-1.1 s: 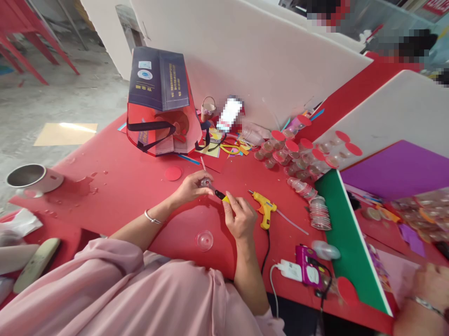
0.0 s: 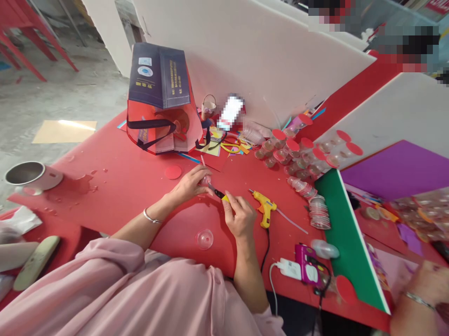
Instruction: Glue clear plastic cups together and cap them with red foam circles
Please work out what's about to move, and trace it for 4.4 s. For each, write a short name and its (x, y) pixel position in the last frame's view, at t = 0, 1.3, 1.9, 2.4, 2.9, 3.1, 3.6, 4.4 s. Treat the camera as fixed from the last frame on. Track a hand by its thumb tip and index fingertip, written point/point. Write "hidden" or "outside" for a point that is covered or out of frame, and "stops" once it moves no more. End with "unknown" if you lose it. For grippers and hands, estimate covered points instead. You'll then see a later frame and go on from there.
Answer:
yellow and black utility knife: (224, 198) (231, 195) (232, 194) (247, 215) (247, 215) (247, 215) (230, 200) (226, 205)
clear plastic cup piece with pink straw: (206, 180) (202, 177) (203, 178) (207, 192) (206, 197) (207, 194) (208, 182) (211, 183)
left hand: (213, 196)/(213, 175) (210, 182)/(208, 177) (205, 182)/(210, 177) (214, 196)/(219, 195) (213, 195)/(217, 200) (216, 198)/(220, 197) (206, 174)/(214, 175) (210, 185)/(214, 177)
right hand: (226, 201)/(226, 192) (231, 200)/(234, 189) (232, 197)/(235, 190) (217, 200)/(217, 191) (214, 198)/(215, 202) (220, 193)/(219, 198) (232, 202)/(238, 195) (229, 205)/(224, 210)

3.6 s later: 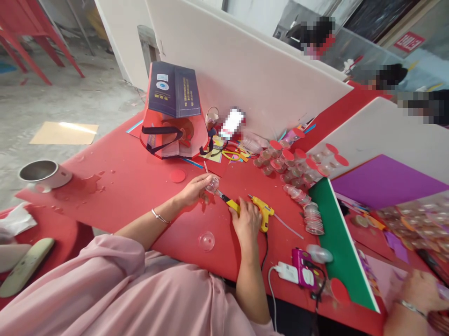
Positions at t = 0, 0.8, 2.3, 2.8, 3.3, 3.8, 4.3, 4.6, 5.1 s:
clear plastic cup piece with pink straw: (212, 185) (215, 186) (215, 188) (213, 191) (212, 190) (212, 193) stops
left hand: (211, 178)/(218, 179) (215, 188)/(218, 181) (214, 182)/(223, 185) (215, 179)/(222, 191) (214, 180)/(220, 193) (214, 181)/(218, 198) (215, 182)/(218, 200) stops
right hand: (233, 206)/(239, 200) (232, 207)/(227, 213) (238, 211)/(238, 200) (238, 211)/(239, 200) (238, 212)/(237, 202) (236, 212)/(235, 201) stops

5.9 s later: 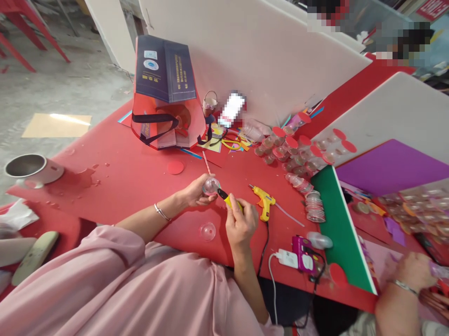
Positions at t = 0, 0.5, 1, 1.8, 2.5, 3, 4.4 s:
yellow and black utility knife: (228, 200) (233, 199) (229, 199) (230, 200) (241, 200) (234, 202) (231, 202)
left hand: (215, 175)/(216, 195) (215, 175)/(217, 195) (216, 176)/(213, 196) (214, 175)/(217, 193) (212, 171)/(218, 187) (213, 176)/(220, 175) (220, 190)/(216, 175)
right hand: (233, 205)/(232, 194) (233, 205)/(234, 194) (233, 205)/(231, 195) (238, 205)/(235, 195) (242, 207)/(242, 196) (232, 206)/(236, 194) (235, 208)/(236, 196)

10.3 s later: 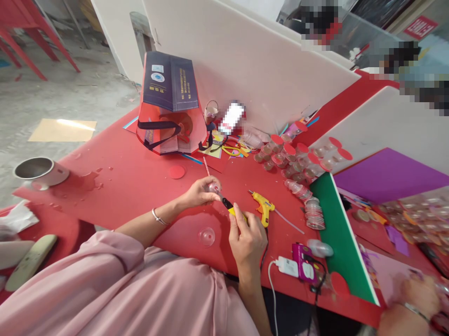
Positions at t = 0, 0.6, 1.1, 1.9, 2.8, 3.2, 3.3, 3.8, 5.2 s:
left hand: (222, 199)/(218, 189) (222, 198)/(217, 189) (220, 198)/(217, 182) (221, 197)/(217, 186) (220, 190)/(218, 179) (221, 197)/(221, 181) (222, 197)/(221, 181) (222, 196)/(218, 186) (222, 202)/(219, 187)

